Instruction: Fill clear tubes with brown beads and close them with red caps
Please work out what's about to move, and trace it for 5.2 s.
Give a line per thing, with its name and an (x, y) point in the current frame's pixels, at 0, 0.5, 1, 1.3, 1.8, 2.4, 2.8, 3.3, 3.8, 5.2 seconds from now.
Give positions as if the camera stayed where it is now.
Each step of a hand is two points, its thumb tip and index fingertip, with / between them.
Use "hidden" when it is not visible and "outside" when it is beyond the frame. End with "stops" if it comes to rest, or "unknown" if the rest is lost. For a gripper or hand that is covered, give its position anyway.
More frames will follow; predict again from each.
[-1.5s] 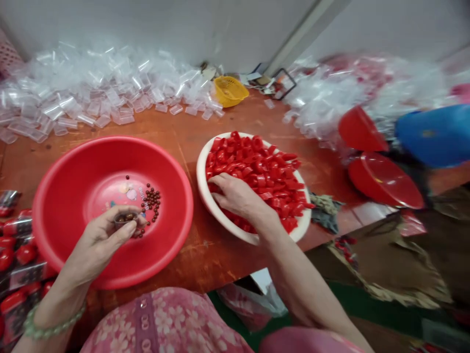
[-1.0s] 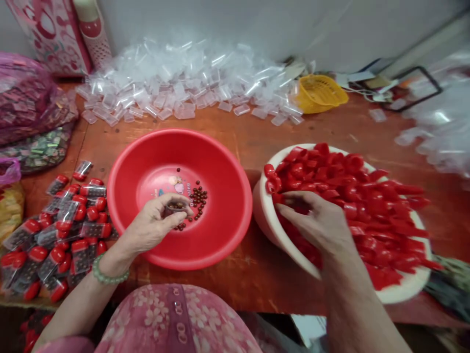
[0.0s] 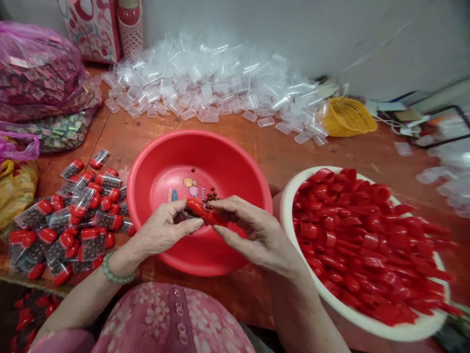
clear plastic tube: (188, 215) (186, 211) (188, 213) (186, 213) (186, 210) (183, 203) (184, 205) (188, 205) (194, 205) (189, 204)
red tube cap: (204, 212) (210, 208) (215, 204) (202, 211) (209, 188) (211, 189) (215, 199) (206, 202) (215, 184) (191, 188)
left hand: (207, 222)/(206, 221) (201, 220)/(205, 216) (200, 222)/(205, 218) (201, 221)/(204, 218) (200, 220)/(204, 213) (212, 217)/(199, 200) (212, 215)/(204, 200) (210, 213)/(206, 211) (204, 218)/(212, 204) (205, 221)/(207, 212)
right hand: (215, 226)/(206, 207) (232, 216)/(215, 208) (238, 214)/(214, 207) (226, 219)/(203, 216) (214, 200)/(219, 194) (205, 196)/(222, 177) (218, 195)/(228, 171) (208, 211)/(195, 196) (220, 182)/(220, 172) (191, 191)/(192, 187)

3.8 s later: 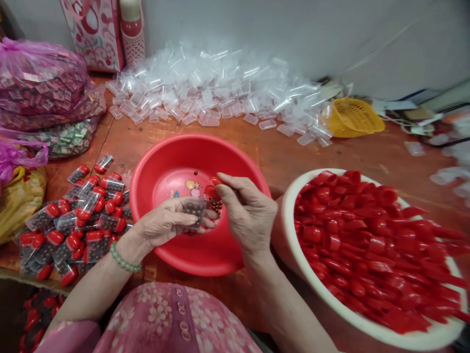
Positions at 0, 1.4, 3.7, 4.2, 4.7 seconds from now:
clear plastic tube: (193, 209) (189, 209) (94, 210) (90, 207) (84, 203)
red tube cap: (212, 189) (191, 193) (89, 214) (87, 215) (84, 215)
left hand: (203, 222)/(212, 208) (205, 225)/(207, 216) (73, 202)/(79, 200) unknown
right hand: (219, 186)/(219, 177) (192, 195)/(193, 192) (188, 127)/(186, 120) (192, 129)/(194, 128) (201, 110)/(198, 124)

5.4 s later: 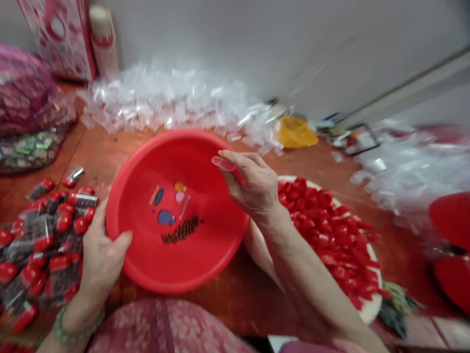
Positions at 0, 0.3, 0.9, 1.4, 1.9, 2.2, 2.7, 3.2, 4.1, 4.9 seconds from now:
red plastic basin: (178, 209) (180, 201) (199, 194) (205, 192) (200, 192) (187, 206) (181, 213) stops
clear plastic tube: (224, 165) (195, 205) (185, 226) (176, 230) (163, 236) (172, 220) (189, 219) (186, 225) (206, 226) (198, 227)
left hand: (131, 231)/(117, 200) (134, 231)/(124, 189) (154, 224)/(160, 182) (167, 213)/(172, 174) (155, 210)/(153, 173) (136, 210)/(129, 181) (194, 233)/(188, 200) (199, 226)/(196, 218) (218, 232)/(209, 223) (217, 236)/(208, 223)
right hand: (222, 170)/(215, 159) (202, 209)/(194, 205) (189, 230)/(187, 233) (165, 251)/(161, 249) (165, 251)/(154, 235) (173, 234)/(162, 216) (194, 237)/(177, 217) (199, 225)/(200, 221) (287, 238)/(282, 230) (276, 213)/(272, 213)

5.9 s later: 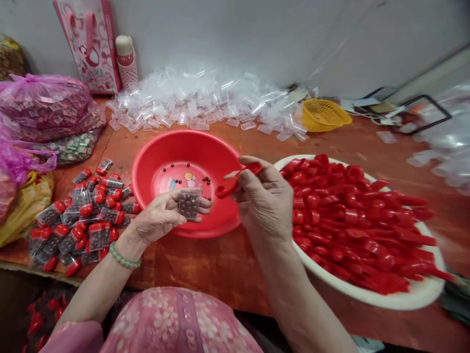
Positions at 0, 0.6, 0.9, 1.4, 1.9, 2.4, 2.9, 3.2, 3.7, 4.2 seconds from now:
clear plastic tube: (189, 203) (178, 197) (178, 197) (180, 193) (177, 194) (170, 190) (170, 192) (170, 193) (173, 195) (174, 194)
red tube cap: (236, 179) (200, 197) (196, 197) (204, 189) (199, 179) (175, 177) (174, 179) stops
left hand: (189, 222)/(202, 194) (194, 205)/(191, 195) (195, 205)/(194, 196) (173, 179)/(192, 189) (173, 208)/(192, 188) (175, 196)/(183, 192) (177, 197)/(180, 195) (177, 197)/(180, 197) (177, 200)/(182, 195) (178, 200)/(182, 194)
right hand: (238, 171)/(243, 161) (201, 201)/(199, 183) (200, 203)/(188, 181) (205, 188)/(204, 184) (201, 179)/(197, 170) (178, 176)/(172, 169) (178, 180)/(173, 173) (174, 181)/(167, 175) (174, 182)/(167, 175) (178, 183)/(171, 178)

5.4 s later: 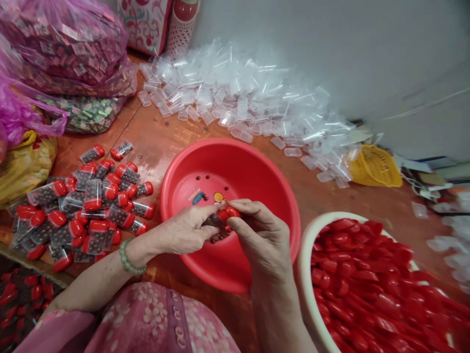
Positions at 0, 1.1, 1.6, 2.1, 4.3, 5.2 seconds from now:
red plastic basin: (230, 214) (230, 214) (230, 214) (230, 214) (206, 138) (221, 145)
clear plastic tube: (217, 222) (214, 228) (230, 227) hidden hidden hidden
left hand: (221, 230)/(236, 226) (230, 208)/(229, 225) (232, 200)/(242, 206) unknown
right hand: (227, 218)/(229, 208) (200, 226)/(216, 198) unknown

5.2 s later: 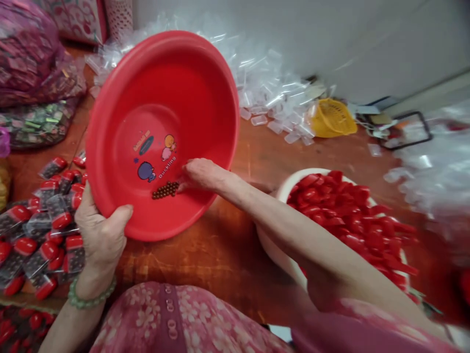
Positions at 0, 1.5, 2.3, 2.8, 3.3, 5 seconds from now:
red plastic basin: (163, 136) (200, 145) (187, 154) (185, 149) (188, 143) (233, 136)
clear plastic tube: (181, 183) (137, 200) (150, 187) (192, 184) (186, 192) (165, 198)
left hand: (129, 203)/(116, 176) (141, 216)/(116, 177) (133, 187)/(122, 156) (132, 183)/(122, 156) (141, 185)/(135, 155) (168, 184)/(161, 148)
right hand: (177, 191)/(185, 180) (142, 216)/(133, 201) (158, 187)/(152, 186) (181, 174)/(179, 176) (190, 197)/(183, 185) (172, 203)/(162, 200)

